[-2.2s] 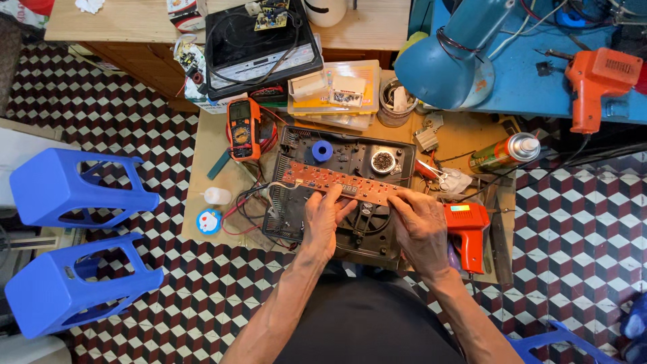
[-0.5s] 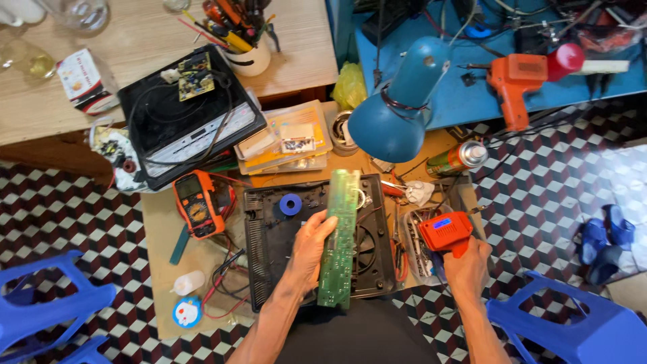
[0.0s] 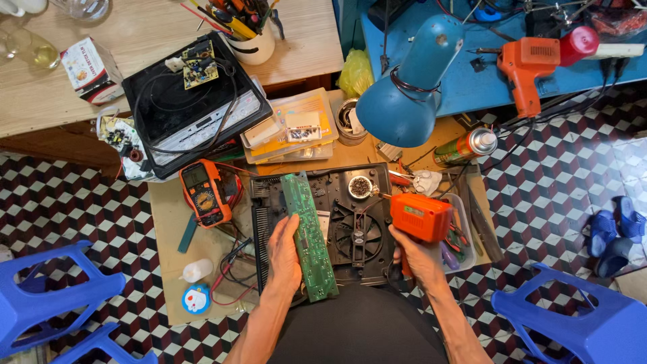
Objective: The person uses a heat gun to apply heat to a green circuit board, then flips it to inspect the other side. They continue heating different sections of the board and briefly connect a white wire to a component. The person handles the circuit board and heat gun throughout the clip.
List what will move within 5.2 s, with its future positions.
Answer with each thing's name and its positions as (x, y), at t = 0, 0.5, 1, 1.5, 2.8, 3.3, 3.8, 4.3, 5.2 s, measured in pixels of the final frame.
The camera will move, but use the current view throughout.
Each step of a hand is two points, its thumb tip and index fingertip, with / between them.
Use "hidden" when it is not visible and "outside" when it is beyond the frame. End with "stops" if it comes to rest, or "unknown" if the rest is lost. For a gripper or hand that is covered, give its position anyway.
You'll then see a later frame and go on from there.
long green and brown circuit board: (309, 237) (319, 237) (330, 222) (345, 228) (349, 233) (348, 231) (350, 231) stops
orange soldering gun with shiny label: (419, 220) (408, 219) (408, 217) (415, 219) (418, 238) (417, 237) (417, 237) (417, 235) (422, 234)
left hand: (295, 217)/(301, 215) (314, 223)/(316, 213) (325, 212)/(325, 201) (340, 217)/(339, 206) (343, 223)/(340, 211) (342, 221)/(341, 209) (343, 221)/(340, 210) (343, 222)/(341, 211) (348, 223)/(348, 211)
right hand: (393, 230)/(397, 228) (383, 226)/(385, 226) (383, 224)/(386, 224) (390, 227)/(392, 226) (390, 254)/(387, 248) (390, 254)/(388, 250) (390, 253)/(388, 250) (390, 252)/(389, 250) (396, 251)/(392, 250)

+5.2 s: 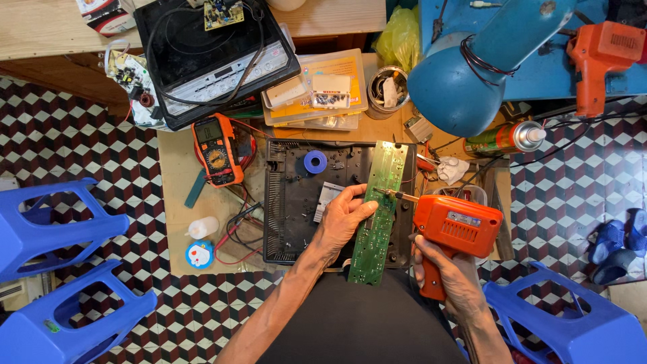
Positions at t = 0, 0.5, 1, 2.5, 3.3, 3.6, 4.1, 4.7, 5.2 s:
right hand: (421, 242)/(414, 239) (423, 242)/(417, 240) (424, 241)/(424, 240) (431, 243)/(429, 241) stops

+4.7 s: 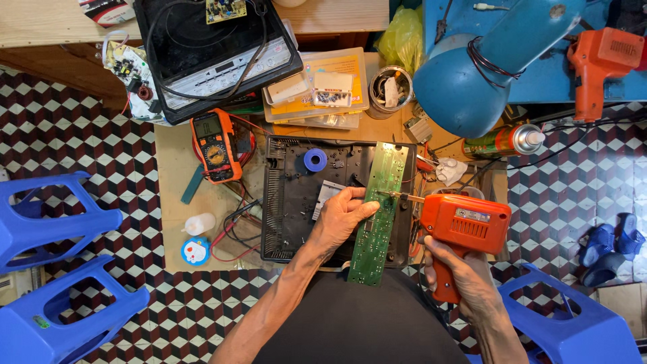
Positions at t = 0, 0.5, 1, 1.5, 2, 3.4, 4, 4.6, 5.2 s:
long green and brown circuit board: (378, 213) (379, 213) (380, 214) (380, 214) (354, 210) (383, 209) stops
orange soldering gun with shiny label: (463, 227) (462, 226) (463, 228) (464, 228) (481, 193) (509, 241) (467, 241) (463, 238) (462, 237)
left hand: (374, 205)/(370, 195) (373, 205)/(371, 196) (375, 206)/(371, 196) (376, 206)/(372, 196) (349, 194)/(347, 182) (380, 200)/(377, 179) (378, 204)/(376, 189) stops
right hand: (431, 243)/(429, 243) (431, 243)/(430, 242) (429, 243)/(427, 243) (431, 243)/(426, 237) (448, 193)/(437, 190) (462, 241)/(459, 230) (428, 251)/(425, 258) (425, 248)/(424, 255) (425, 247)/(424, 252)

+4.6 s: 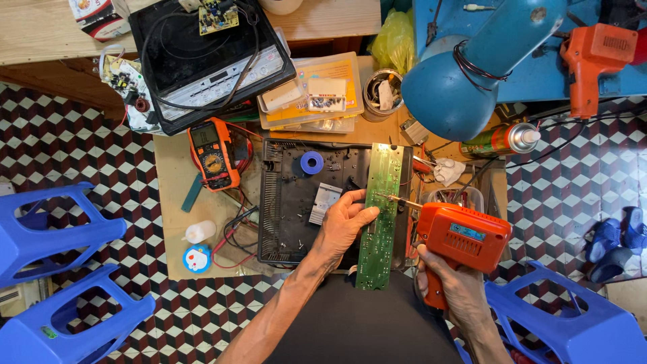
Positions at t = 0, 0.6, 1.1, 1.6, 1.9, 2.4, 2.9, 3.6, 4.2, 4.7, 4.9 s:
long green and brown circuit board: (380, 216) (381, 216) (380, 217) (382, 217) (381, 216) (377, 216) (355, 203) (382, 211) (386, 225) (392, 232) (381, 204)
orange soldering gun with shiny label: (461, 241) (461, 240) (461, 239) (461, 238) (467, 239) (473, 244) (494, 254) (492, 236) (499, 207) (502, 198) (522, 232)
left hand: (375, 209)/(372, 193) (375, 211)/(372, 194) (375, 210)/(374, 194) (376, 211)/(374, 199) (375, 210)/(373, 199) (371, 208)/(373, 199) (349, 200)/(350, 189) (378, 222)/(379, 218) (350, 232)/(368, 219) (377, 258)/(381, 248) (367, 237)/(373, 225)
right hand: (423, 252)/(423, 259) (424, 250)/(423, 256) (424, 250)/(423, 253) (425, 251)/(424, 252) (428, 249)/(426, 246) (436, 252)/(432, 244) (454, 258)/(446, 249) (448, 227)/(450, 221) (451, 208)/(454, 202) (454, 196)/(456, 190) (470, 223)/(481, 210)

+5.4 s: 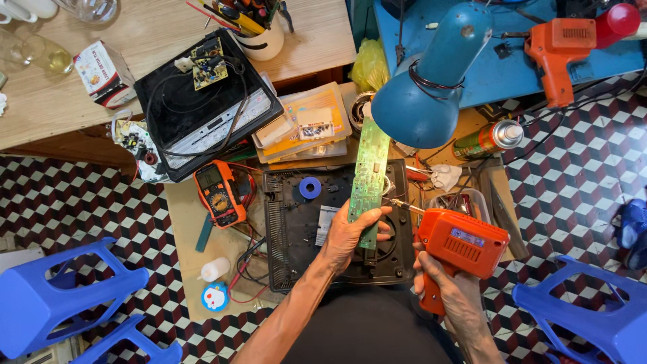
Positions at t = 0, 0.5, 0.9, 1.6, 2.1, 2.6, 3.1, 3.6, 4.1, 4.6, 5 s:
orange soldering gun with shiny label: (460, 247) (461, 239) (457, 236) (454, 234) stops

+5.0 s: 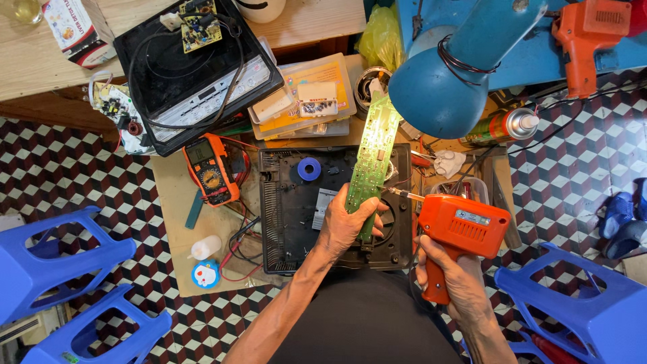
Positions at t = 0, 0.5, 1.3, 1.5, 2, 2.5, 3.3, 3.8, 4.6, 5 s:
long green and brown circuit board: (373, 166) (374, 166) (375, 166) (375, 166) (372, 165) (335, 178) (307, 204) (369, 218) (485, 189) (512, 180)
orange soldering gun with shiny label: (462, 230) (462, 230) (461, 229) (464, 231) (465, 231) (482, 236) (500, 279) (470, 227) (524, 202) (524, 202)
left hand: (375, 199)/(375, 193) (375, 200)/(374, 193) (377, 200)/(375, 195) (377, 200)/(375, 195) (374, 198)/(373, 193) (338, 211)/(338, 208) (288, 242)/(281, 220) (343, 260)/(328, 223) (422, 235)/(421, 210) (440, 219)/(432, 191)
right hand: (428, 243)/(420, 239) (428, 243)/(420, 240) (427, 245)/(419, 241) (428, 244)/(421, 239) (429, 244)/(421, 240) (445, 244)/(436, 238) (492, 291)/(527, 287) (474, 245)/(497, 235) (500, 204)/(479, 194) (513, 196)/(505, 176)

